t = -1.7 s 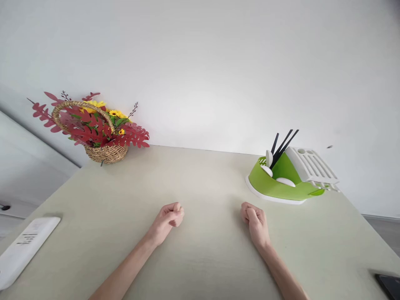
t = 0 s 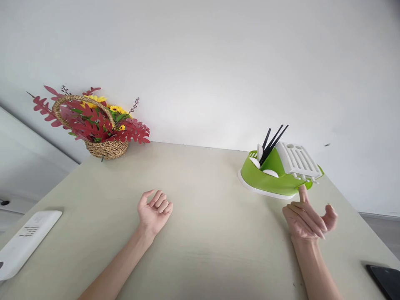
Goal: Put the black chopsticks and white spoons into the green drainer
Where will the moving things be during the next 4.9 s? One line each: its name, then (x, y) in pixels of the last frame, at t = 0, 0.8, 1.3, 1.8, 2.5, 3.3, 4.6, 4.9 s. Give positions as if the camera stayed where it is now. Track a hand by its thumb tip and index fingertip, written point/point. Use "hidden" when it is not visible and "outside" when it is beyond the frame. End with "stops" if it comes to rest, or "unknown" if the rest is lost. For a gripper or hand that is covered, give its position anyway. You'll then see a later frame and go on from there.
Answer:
green drainer with white rack: (281, 173) (276, 171) (242, 173) (228, 178) (229, 180) stops
bunch of black chopsticks: (270, 147) (270, 147) (270, 147) (270, 147) (270, 147) (270, 147) (217, 161) (216, 164)
left hand: (155, 191)/(150, 205) (157, 191)/(151, 205) (155, 191)/(150, 205) (154, 190)/(149, 203) (153, 188)/(149, 200) (143, 131)/(158, 127) (227, 136)/(223, 136) (224, 128)/(222, 133)
right hand: (324, 204)/(298, 184) (271, 193)/(281, 186) (242, 196)/(247, 189) (239, 204)/(238, 199) (241, 203)/(243, 196) (270, 196)/(277, 194) (266, 193)/(266, 191) (265, 193)/(265, 191)

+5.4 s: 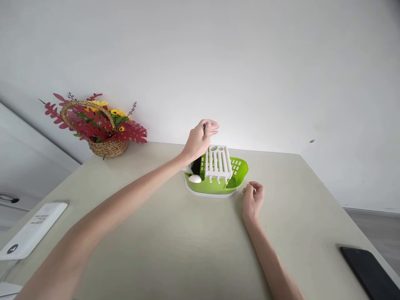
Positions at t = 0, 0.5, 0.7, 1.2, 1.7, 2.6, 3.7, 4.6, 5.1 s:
bunch of black chopsticks: (198, 162) (152, 150) (139, 175) (119, 203) (116, 214) (94, 230) (106, 222) stops
bunch of white spoons: (192, 174) (192, 174) (192, 174) (192, 174) (192, 174) (192, 174) (192, 174) (194, 161) (196, 159)
left hand: (215, 121)/(217, 127) (135, 110)/(133, 88) (143, 141)/(147, 127) (147, 171)/(154, 167) (142, 176)/(142, 175) (136, 185)/(135, 185) (181, 183)/(173, 159) (200, 166)/(201, 152) (201, 162)/(205, 154)
right hand: (248, 186)/(250, 184) (248, 187)/(250, 185) (248, 187)/(250, 185) (247, 188)/(249, 186) (245, 188)/(248, 186) (241, 189)/(245, 187) (240, 188)/(244, 186) (239, 185)/(242, 185) (239, 185)/(242, 185)

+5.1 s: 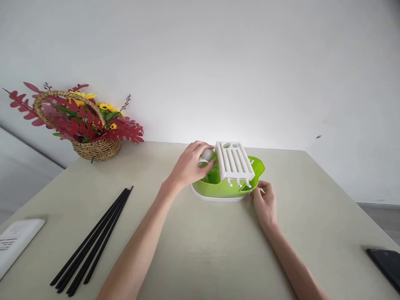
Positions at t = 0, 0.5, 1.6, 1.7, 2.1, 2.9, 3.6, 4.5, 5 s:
bunch of white spoons: (206, 157) (205, 160) (205, 165) (205, 165) (205, 164) (201, 170) (164, 162) (140, 215) (134, 225)
left hand: (213, 161)/(217, 151) (211, 162)/(214, 156) (213, 162)/(211, 166) (213, 162)/(211, 167) (210, 162)/(209, 168) (204, 150)/(196, 166) (130, 129)/(142, 145) (139, 172)/(139, 186) (147, 191)/(142, 206)

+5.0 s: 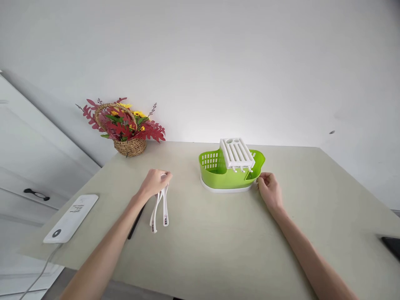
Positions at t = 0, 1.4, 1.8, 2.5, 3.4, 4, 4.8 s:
green drainer with white rack: (231, 167) (231, 167) (231, 167) (223, 166) (203, 164) (173, 157) (170, 155)
bunch of white spoons: (160, 202) (172, 208) stops
left hand: (170, 175)/(166, 186) (175, 177)/(170, 187) (176, 179)/(177, 188) (210, 247)/(201, 262) (211, 251)/(205, 263) (211, 252)/(205, 265) (209, 247)/(204, 261)
right hand: (258, 179)/(258, 177) (257, 179)/(257, 178) (257, 179)/(260, 177) (248, 185)/(257, 163) (218, 195)/(222, 171) (192, 187)/(184, 166) (211, 190)/(206, 188)

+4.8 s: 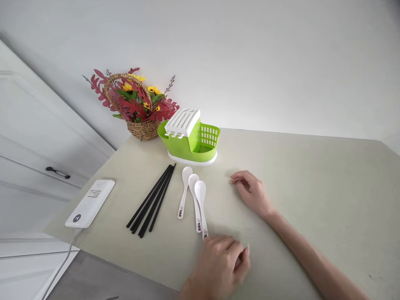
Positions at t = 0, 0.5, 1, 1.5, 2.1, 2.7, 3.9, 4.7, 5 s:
left hand: (242, 249)/(238, 266) (242, 249)/(239, 266) (243, 250)/(239, 266) (243, 249)/(237, 265) (243, 250)/(237, 266) (246, 251)/(234, 266) (181, 241)/(185, 263) (156, 211)/(140, 198) (152, 208)/(139, 196)

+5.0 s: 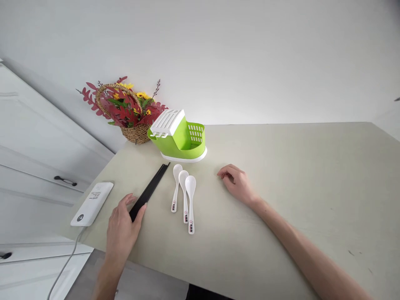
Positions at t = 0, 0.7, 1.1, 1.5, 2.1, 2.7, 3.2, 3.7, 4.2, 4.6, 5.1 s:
bunch of black chopsticks: (148, 193) (148, 191) (146, 191) (138, 193) (231, 199) (239, 201) (238, 209) (238, 210) (235, 214) stops
left hand: (145, 206)/(134, 196) (139, 203)/(140, 195) (135, 211)/(136, 197) (135, 213)/(136, 202) (231, 214)/(230, 221) (244, 224)/(238, 199) (237, 226)/(241, 199) (236, 221)/(235, 199) (201, 200)/(190, 184) (188, 197)/(173, 183) (185, 199)/(181, 193)
right hand: (226, 178)/(219, 178) (227, 178)/(219, 179) (226, 178)/(219, 179) (226, 178)/(219, 179) (252, 154)/(239, 155) (244, 158)/(240, 159) (235, 170)/(229, 168) (244, 165)/(237, 164) (246, 164)/(242, 163) stops

